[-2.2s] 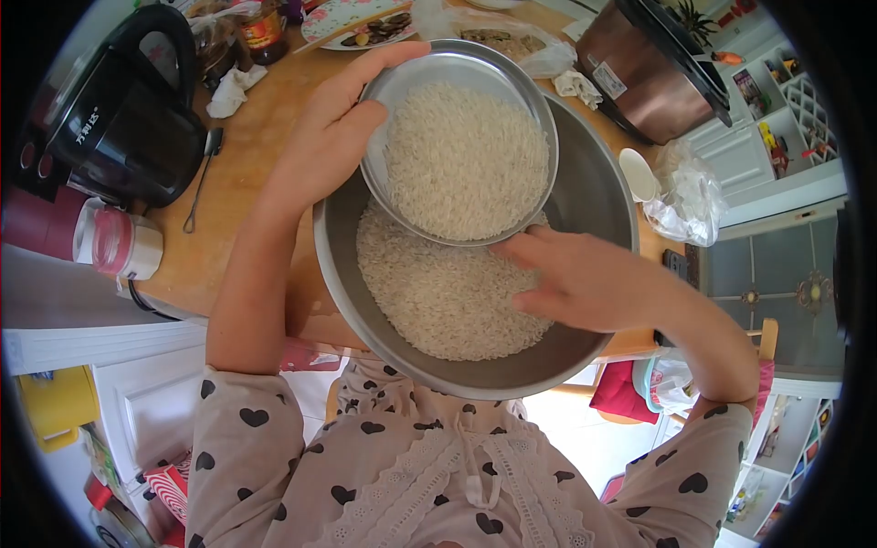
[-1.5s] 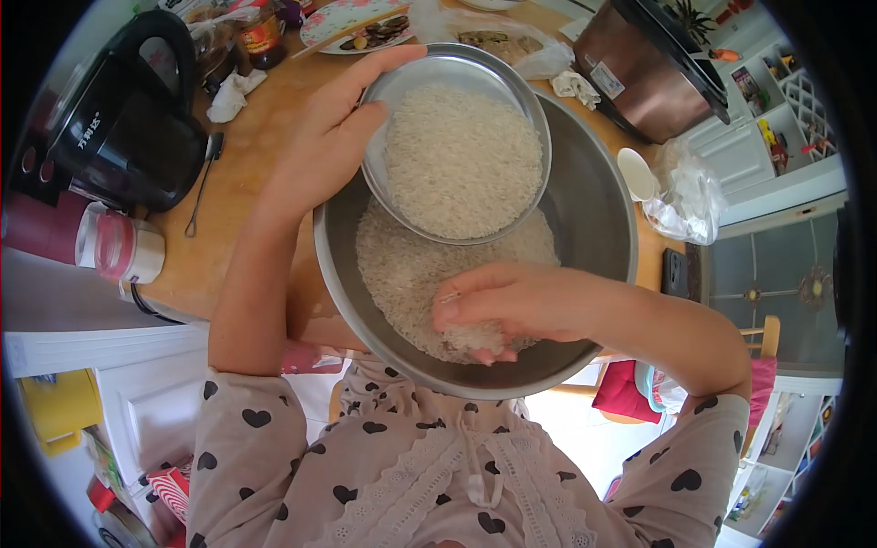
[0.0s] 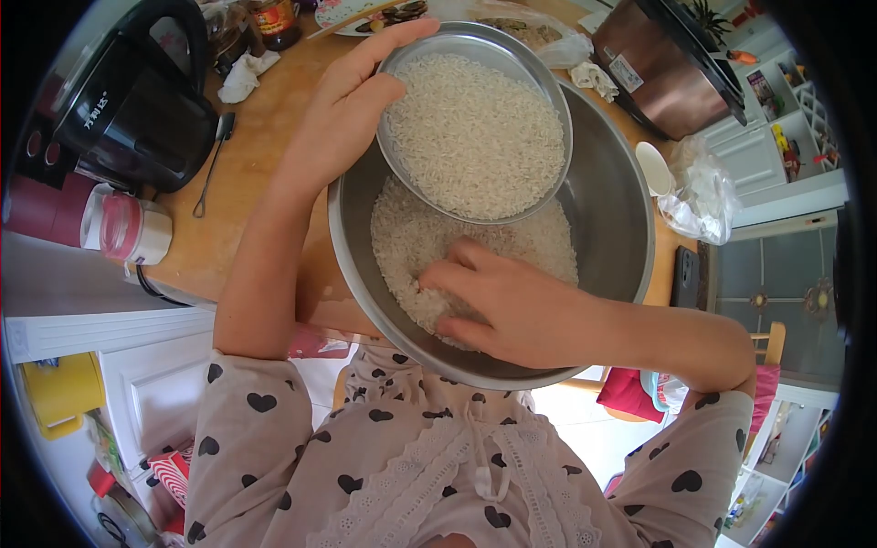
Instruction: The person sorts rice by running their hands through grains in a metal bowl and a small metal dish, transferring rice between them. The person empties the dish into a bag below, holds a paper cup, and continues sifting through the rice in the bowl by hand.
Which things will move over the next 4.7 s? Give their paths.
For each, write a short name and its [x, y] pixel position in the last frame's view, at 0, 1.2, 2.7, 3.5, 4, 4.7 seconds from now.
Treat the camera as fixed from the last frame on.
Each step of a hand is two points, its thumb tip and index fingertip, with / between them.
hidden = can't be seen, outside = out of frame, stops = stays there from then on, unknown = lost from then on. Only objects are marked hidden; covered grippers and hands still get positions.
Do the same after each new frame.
left hand: [397, 84]/[435, 32] [394, 86]/[435, 37] [413, 63]/[429, 20] [409, 58]/[429, 22] [406, 58]/[422, 24] [403, 54]/[417, 24]
right hand: [448, 329]/[429, 280] [604, 132]/[552, 111] [461, 330]/[468, 280] [491, 61]/[452, 55] [578, 266]/[548, 240] [541, 279]/[527, 252]

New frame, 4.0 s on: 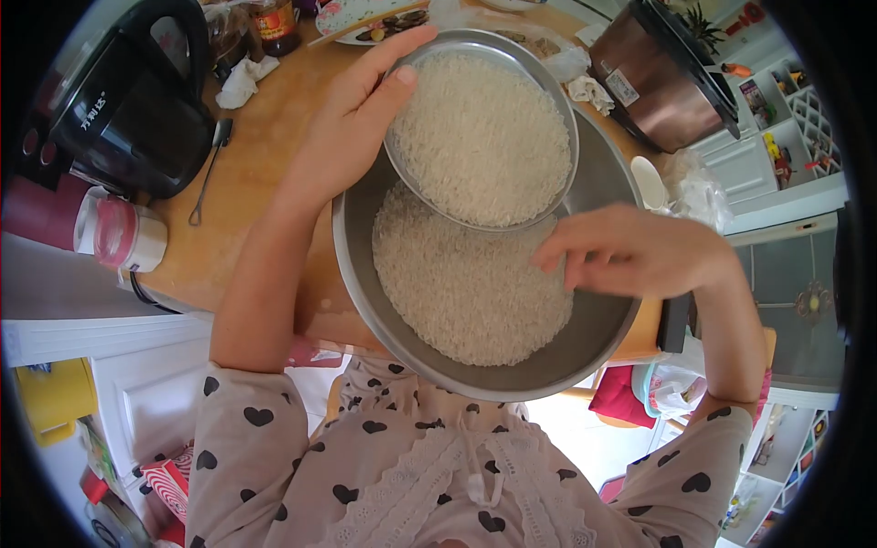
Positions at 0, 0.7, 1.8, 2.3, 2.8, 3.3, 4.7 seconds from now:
right hand: [577, 281]/[547, 255] [540, 293]/[526, 266] [537, 134]/[498, 124] [580, 282]/[555, 254] [426, 307]/[396, 250] [540, 286]/[544, 242] [595, 71]/[545, 45]

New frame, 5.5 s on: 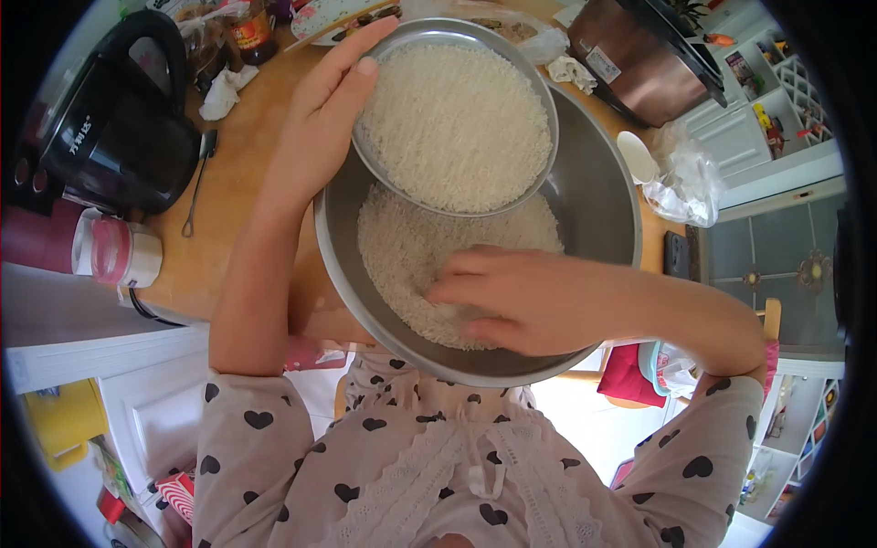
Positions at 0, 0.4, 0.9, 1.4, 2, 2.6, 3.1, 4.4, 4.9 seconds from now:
right hand: [468, 338]/[440, 298] [505, 298]/[511, 260] [465, 318]/[465, 326] [460, 79]/[433, 111] [584, 224]/[549, 210] [482, 333]/[457, 288] [438, 333]/[423, 289] [584, 193]/[556, 207] [422, 274]/[412, 216]

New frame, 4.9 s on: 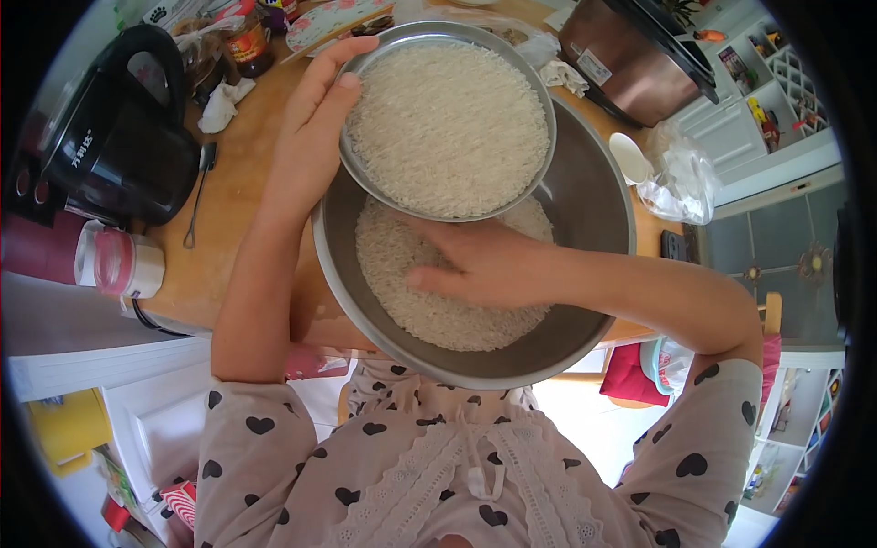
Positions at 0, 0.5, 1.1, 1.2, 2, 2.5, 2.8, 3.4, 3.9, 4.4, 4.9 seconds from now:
right hand: [419, 280]/[408, 225] [538, 260]/[525, 233] [471, 327]/[457, 325] [492, 329]/[482, 331] [541, 28]/[491, 25] [507, 286]/[477, 232] [503, 350]/[456, 323] [448, 341]/[447, 296] [499, 184]/[498, 233] outside/[484, 10] [561, 252]/[559, 223]

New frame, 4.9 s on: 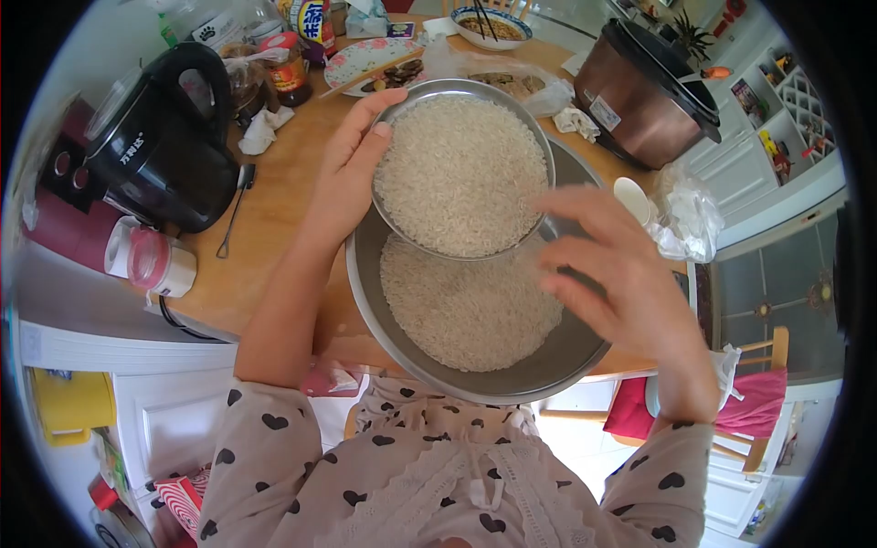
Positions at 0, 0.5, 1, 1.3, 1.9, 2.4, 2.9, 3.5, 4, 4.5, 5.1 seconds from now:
small round metal dish: [462, 169] [443, 134] [295, 157] [209, 272] [210, 386] [224, 397] [234, 393] [289, 382] [312, 382] stops
left hand: [388, 125]/[406, 99] [359, 111]/[371, 77] [203, 188]/[196, 147] [148, 314]/[135, 281] [188, 424]/[171, 405] [209, 435]/[191, 419] [220, 431]/[200, 420] [276, 411]/[265, 402] [304, 406]/[292, 401] [301, 392]/[284, 387] [294, 365]/[290, 363]
right hand: [555, 284]/[554, 259] [592, 309]/[587, 310] [599, 313]/[583, 305] [605, 311]/[580, 302] [609, 304]/[584, 289] [613, 299]/[587, 280] [616, 296]/[591, 276] [622, 297]/[596, 272] [623, 296]/[598, 271] [625, 300]/[599, 273] [624, 305]/[600, 275]

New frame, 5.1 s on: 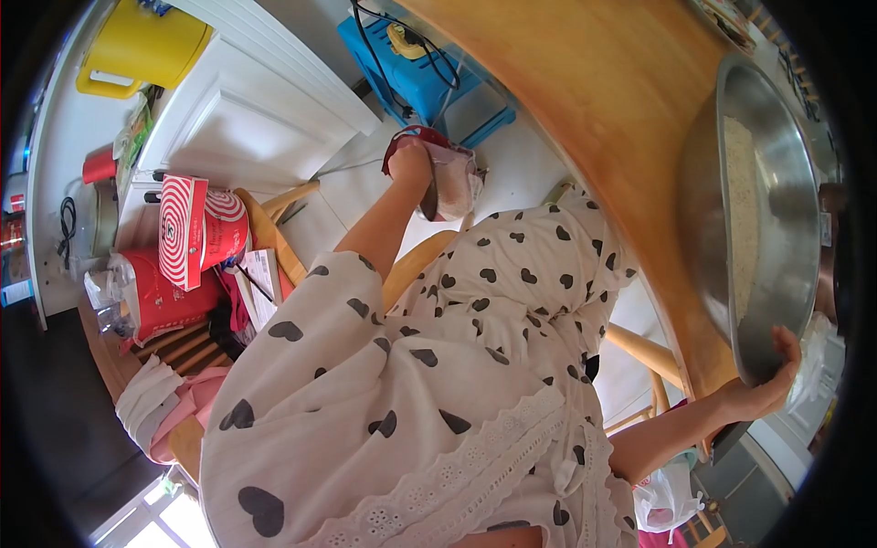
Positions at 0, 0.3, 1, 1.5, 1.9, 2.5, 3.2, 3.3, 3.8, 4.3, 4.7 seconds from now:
small round metal dish: [426, 185] [426, 183] [385, 162] [729, 35] [787, 78] [776, 73] [762, 65] [764, 69] [768, 82] [769, 99] [769, 97]
left hand: [419, 156]/[415, 151] [413, 162]/[410, 148] [334, 136]/[351, 108] unknown
right hand: [791, 369]/[786, 330] [791, 370]/[787, 329] [794, 366]/[781, 332] [781, 341]/[780, 332] [760, 263]/[765, 224] [757, 173]/[744, 133] [733, 191]/[714, 153] [744, 256]/[721, 222] [743, 276]/[730, 228] [750, 311]/[745, 285] [769, 236]/[760, 197]

